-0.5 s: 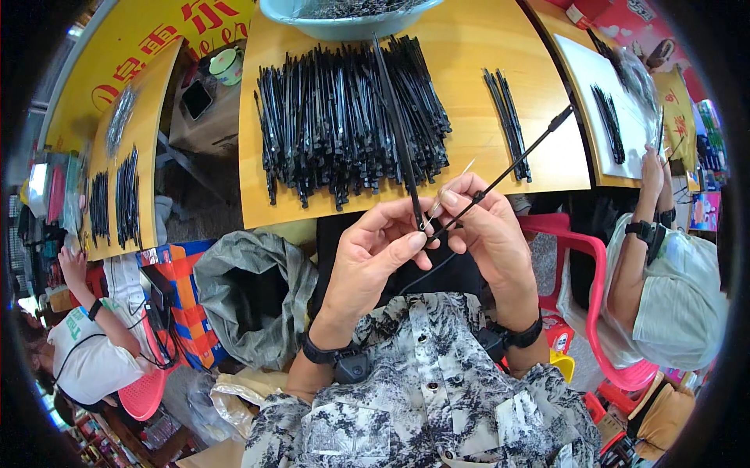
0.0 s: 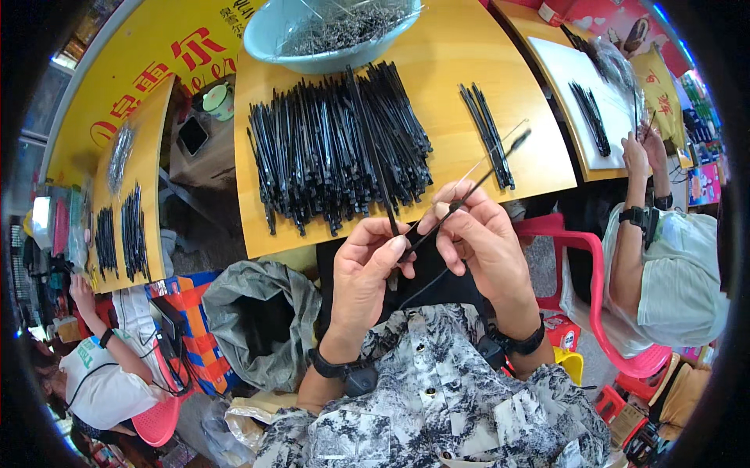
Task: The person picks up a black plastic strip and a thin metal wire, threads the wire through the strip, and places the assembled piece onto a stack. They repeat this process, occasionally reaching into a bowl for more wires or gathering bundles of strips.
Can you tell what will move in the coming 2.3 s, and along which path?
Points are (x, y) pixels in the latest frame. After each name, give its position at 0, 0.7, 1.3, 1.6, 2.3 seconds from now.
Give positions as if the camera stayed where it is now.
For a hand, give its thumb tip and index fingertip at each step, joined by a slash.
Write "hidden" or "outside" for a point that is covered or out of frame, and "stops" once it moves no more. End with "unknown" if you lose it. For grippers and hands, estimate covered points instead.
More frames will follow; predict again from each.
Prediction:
black plastic strip with wire: (429, 232) (437, 217) (428, 206) (441, 195) (514, 117)
left hand: (400, 243)/(403, 228) (410, 228)/(409, 224) (414, 221)/(419, 215) (423, 221)/(428, 218) (439, 234)/(453, 226)
right hand: (450, 207)/(439, 200) (469, 174)/(448, 182) (437, 202)/(435, 193) (436, 201)/(438, 195) (520, 125)/(523, 123)

